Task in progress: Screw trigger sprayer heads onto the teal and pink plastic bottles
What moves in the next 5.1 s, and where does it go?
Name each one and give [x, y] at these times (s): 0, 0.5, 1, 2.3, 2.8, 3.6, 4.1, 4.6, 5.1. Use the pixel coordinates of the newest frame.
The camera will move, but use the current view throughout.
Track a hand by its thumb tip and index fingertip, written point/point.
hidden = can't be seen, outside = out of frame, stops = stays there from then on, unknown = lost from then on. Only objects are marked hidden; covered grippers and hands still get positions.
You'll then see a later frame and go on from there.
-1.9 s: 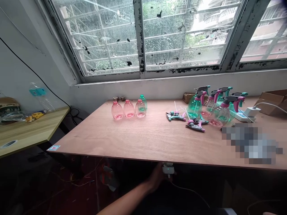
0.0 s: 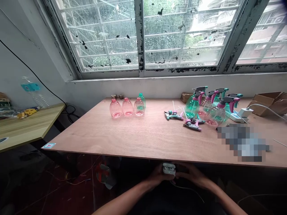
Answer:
white earbud charging case: [169, 169] [171, 170] [191, 187] hidden [282, 149] [279, 143] stops
translucent pink plastic bottle: [139, 107] [139, 107] [139, 107] [139, 107] [139, 107] [139, 107] [139, 107] [145, 132] [147, 139]
black and pink trigger sprayer head: [192, 126] [192, 126] [192, 126] [192, 126] [192, 126] [192, 126] [192, 126] [192, 126] [188, 132]
left hand: [176, 177]/[175, 167] [173, 189]/[179, 167] [175, 200]/[179, 172] [176, 198]/[183, 181] [180, 202]/[185, 183] [155, 130]/[158, 125] [141, 99]/[135, 91] [150, 127]/[144, 113] [153, 139]/[145, 124]
right hand: [176, 173]/[171, 165] [175, 181]/[169, 164] [196, 196]/[186, 177] unknown

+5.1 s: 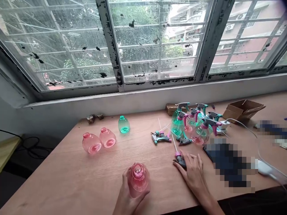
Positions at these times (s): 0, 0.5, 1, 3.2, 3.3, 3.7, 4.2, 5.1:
translucent pink plastic bottle: [139, 179] [131, 175] [140, 173] hidden [150, 179] [146, 173] [145, 172] [149, 178]
black and pink trigger sprayer head: [180, 161] [193, 164] [211, 173] [176, 179] [177, 177] [174, 177] [172, 181] [176, 185]
left hand: [145, 188]/[132, 167] [139, 180]/[125, 166] [141, 181]/[133, 165] unknown
right hand: [175, 163]/[179, 152] [187, 163]/[184, 157] [203, 171]/[195, 165] [168, 183]/[169, 179] [168, 183]/[169, 178] [166, 183]/[166, 179] [165, 188]/[165, 182] [169, 192]/[168, 186]

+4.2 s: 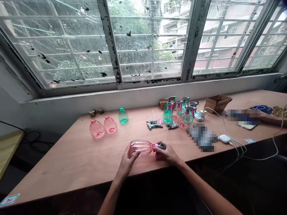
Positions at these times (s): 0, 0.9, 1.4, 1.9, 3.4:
left hand: [139, 150]/[134, 139] [143, 160]/[133, 142] [142, 153]/[136, 140] [143, 156]/[135, 140] [143, 155]/[134, 140]

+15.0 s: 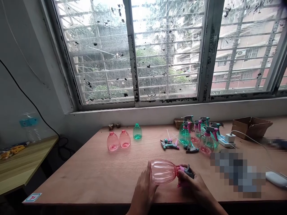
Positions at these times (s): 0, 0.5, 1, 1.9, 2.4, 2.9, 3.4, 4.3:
black and pink trigger sprayer head: [187, 172] [186, 174] [185, 175] [187, 178] [186, 177] [186, 177] [187, 174] [187, 173]
left hand: [159, 184]/[151, 162] [160, 186]/[150, 163] [159, 185]/[150, 163] [162, 190]/[150, 163] [162, 188]/[148, 161] stops
right hand: [179, 171]/[178, 168] [178, 172]/[177, 170] [177, 174]/[176, 171] [178, 175]/[178, 176] [177, 178]/[178, 178] [178, 177]/[178, 175] [179, 175]/[178, 173] [179, 174]/[179, 172]

